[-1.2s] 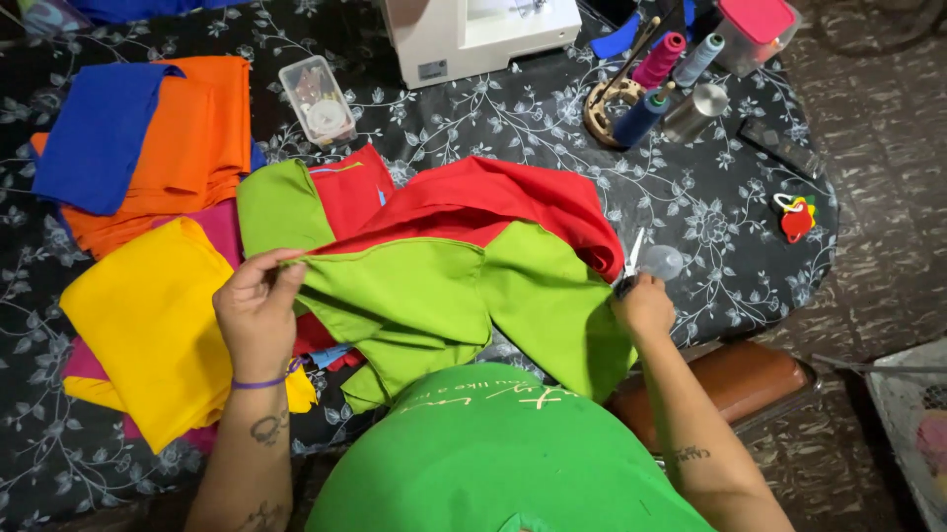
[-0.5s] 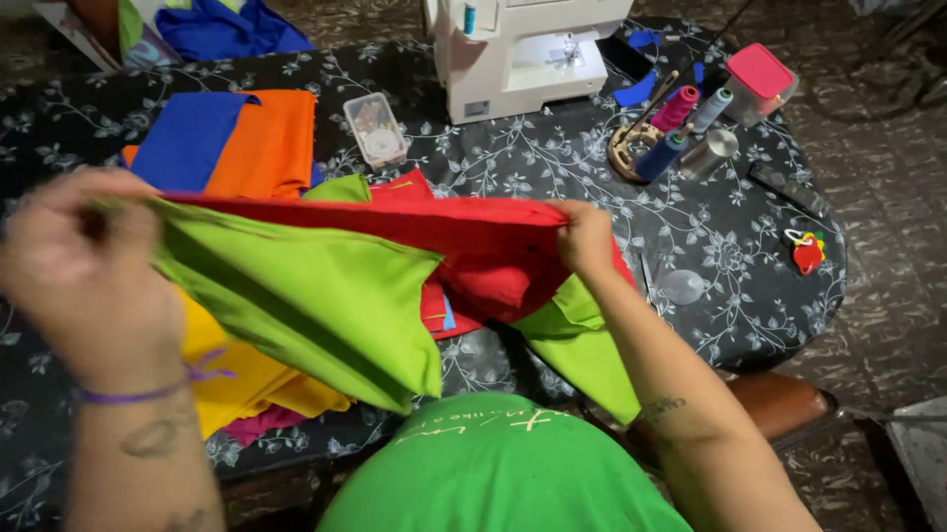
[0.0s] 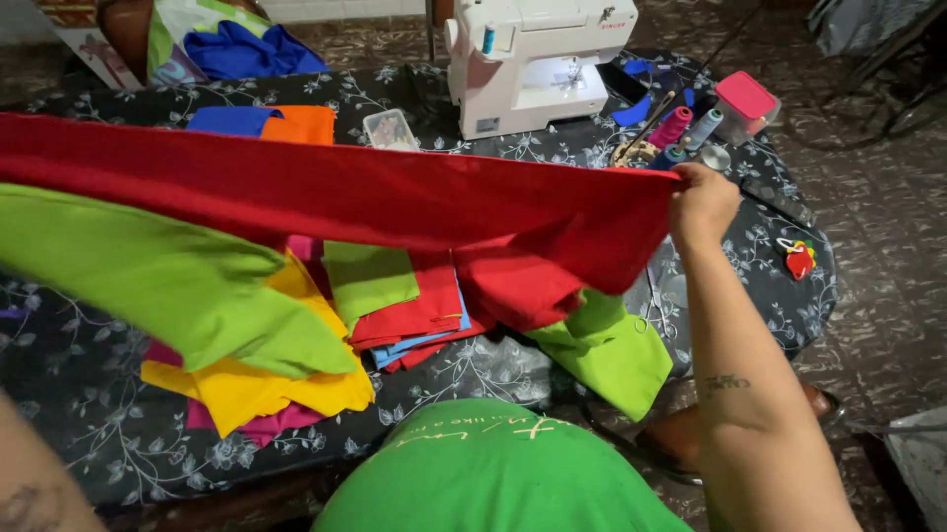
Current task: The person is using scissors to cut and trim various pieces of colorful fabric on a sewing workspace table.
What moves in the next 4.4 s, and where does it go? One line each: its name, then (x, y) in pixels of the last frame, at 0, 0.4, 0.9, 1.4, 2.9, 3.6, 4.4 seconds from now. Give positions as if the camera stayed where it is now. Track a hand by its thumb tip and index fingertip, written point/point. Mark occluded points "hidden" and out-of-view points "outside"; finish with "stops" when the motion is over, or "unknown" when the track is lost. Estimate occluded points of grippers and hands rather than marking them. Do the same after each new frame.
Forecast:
red and lime green fabric garment: (385, 229) (396, 252) (447, 280) (432, 281) (463, 259) (519, 250) (525, 259)
right hand: (685, 195)/(671, 171) (693, 141)/(685, 130) (461, 198)/(447, 156) (565, 323)/(564, 323) (628, 238)/(621, 247) (727, 186)/(678, 180) (738, 191)/(672, 194)

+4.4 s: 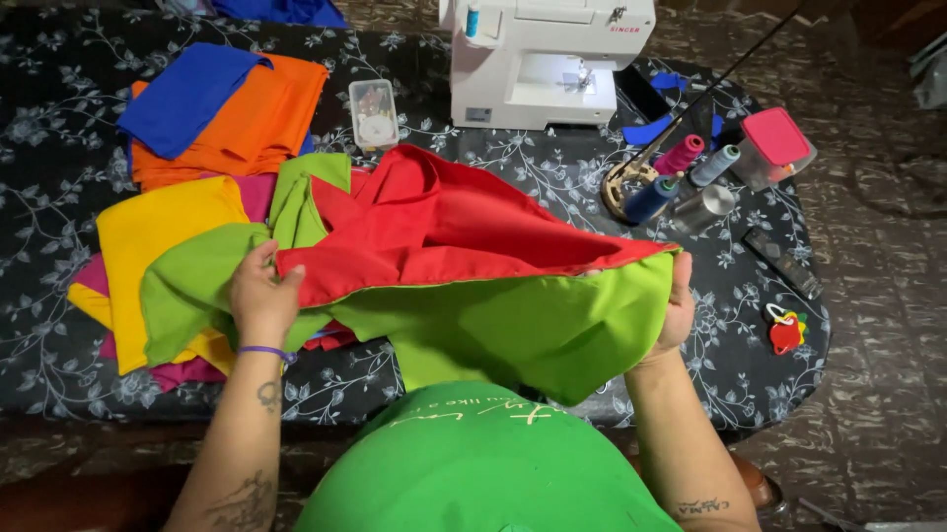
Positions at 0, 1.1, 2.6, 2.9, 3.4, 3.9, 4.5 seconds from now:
red and lime green fabric garment: (444, 273) (415, 263) (411, 276) (423, 274) (436, 274) (432, 270) (421, 279)
left hand: (304, 269)/(275, 242) (514, 285)/(513, 274) (399, 295)/(400, 289) (374, 291)/(371, 290) (346, 284)/(345, 260) (355, 272)/(357, 254) (384, 295)/(375, 291)
right hand: (685, 255)/(608, 242) (642, 264)/(628, 274) (597, 269)/(597, 260) (637, 257)/(638, 251) (681, 246)/(684, 243) (684, 247)/(688, 244) (590, 378)/(619, 359)

